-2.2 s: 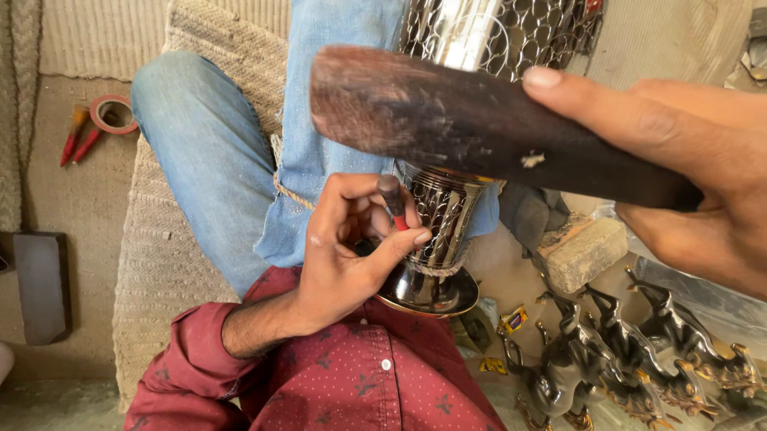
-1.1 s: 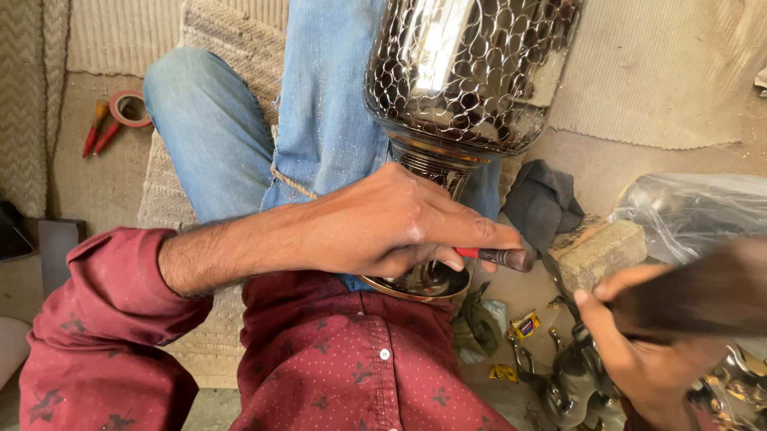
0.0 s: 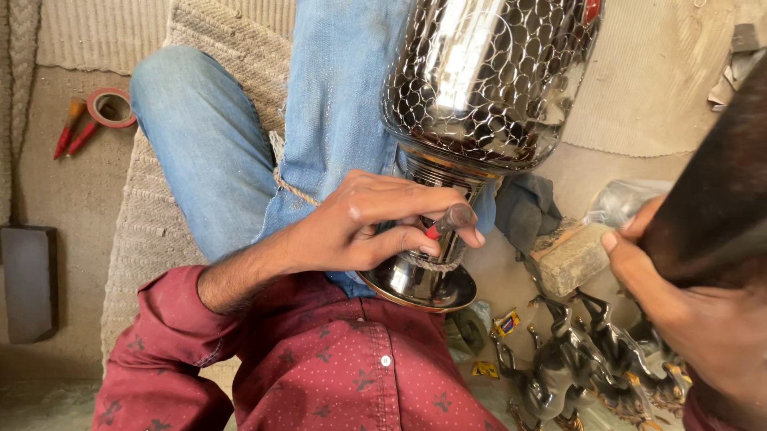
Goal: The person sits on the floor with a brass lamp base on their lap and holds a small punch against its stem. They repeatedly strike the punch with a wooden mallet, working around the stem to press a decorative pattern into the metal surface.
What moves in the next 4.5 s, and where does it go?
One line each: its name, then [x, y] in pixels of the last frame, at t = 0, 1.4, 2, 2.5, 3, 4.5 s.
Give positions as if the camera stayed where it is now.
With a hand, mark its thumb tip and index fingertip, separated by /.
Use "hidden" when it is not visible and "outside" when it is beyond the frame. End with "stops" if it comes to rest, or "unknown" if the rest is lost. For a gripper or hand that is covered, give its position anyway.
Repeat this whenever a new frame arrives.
dark wooden mallet: [719, 192] [547, 189] [616, 196] [556, 242] [640, 281] [568, 179]
small metal punch with red grip: [445, 224] [432, 221] [511, 174] [589, 233] [581, 238] [461, 210]
left hand: [437, 252]/[462, 207] [438, 249]/[452, 226] [494, 197]/[528, 145] [518, 218]/[601, 202] [518, 227]/[595, 216] [469, 225]/[461, 187]
right hand: [609, 240]/[709, 178] [618, 255]/[580, 168] [593, 245]/[673, 205] [511, 269]/[562, 246] [553, 265]/[637, 269] [588, 216]/[639, 190]

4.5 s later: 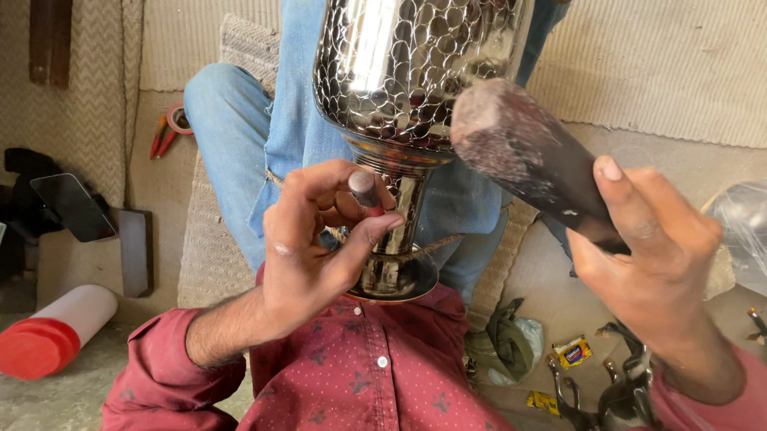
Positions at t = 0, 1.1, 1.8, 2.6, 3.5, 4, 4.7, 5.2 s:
dark wooden mallet: [542, 164] [596, 227] [590, 262] [502, 134] [526, 129] [544, 185] [695, 316] [556, 260]
small metal punch with red grip: [367, 195] [470, 225] [436, 212] [379, 187] [367, 200] [406, 208] [463, 261] [418, 205]
left hand: [388, 214]/[354, 169] [423, 244]/[492, 202] [423, 227]/[471, 188] [383, 209]/[380, 161] [380, 220]/[357, 182] [396, 227]/[409, 177] [415, 272]/[493, 244] [411, 235]/[446, 188]
right hand: [590, 212]/[612, 172] [574, 271]/[625, 220] [542, 275]/[604, 242] [582, 191]/[542, 94] [633, 202]/[590, 104] [597, 251]/[582, 136] [571, 291]/[610, 294] [561, 274]/[611, 254]

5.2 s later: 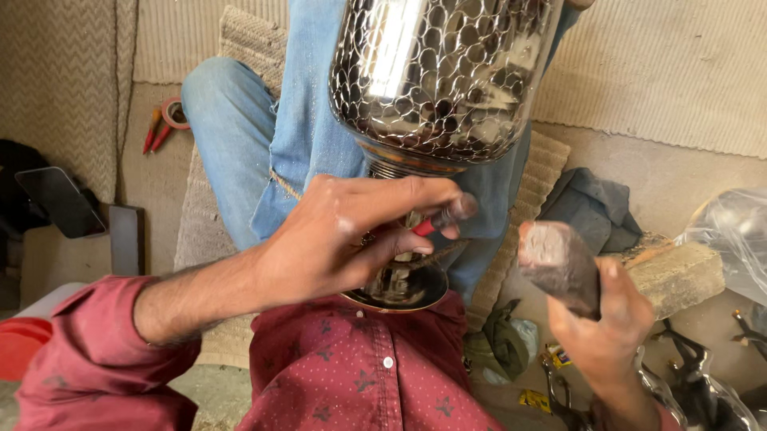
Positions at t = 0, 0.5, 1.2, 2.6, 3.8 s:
dark wooden mallet: [561, 268] [653, 164] [525, 185] [525, 227] [518, 210]
small metal punch with red grip: [441, 219] [433, 224] [392, 213] [410, 240] hidden
left hand: [431, 247]/[472, 204] [405, 241]/[438, 192] [396, 235]/[401, 186] [401, 255]/[431, 214] [407, 239]/[378, 209]
right hand: [563, 281]/[617, 265] [585, 248]/[625, 176] [610, 243]/[583, 150] [594, 271]/[631, 192] [637, 251]/[581, 177]

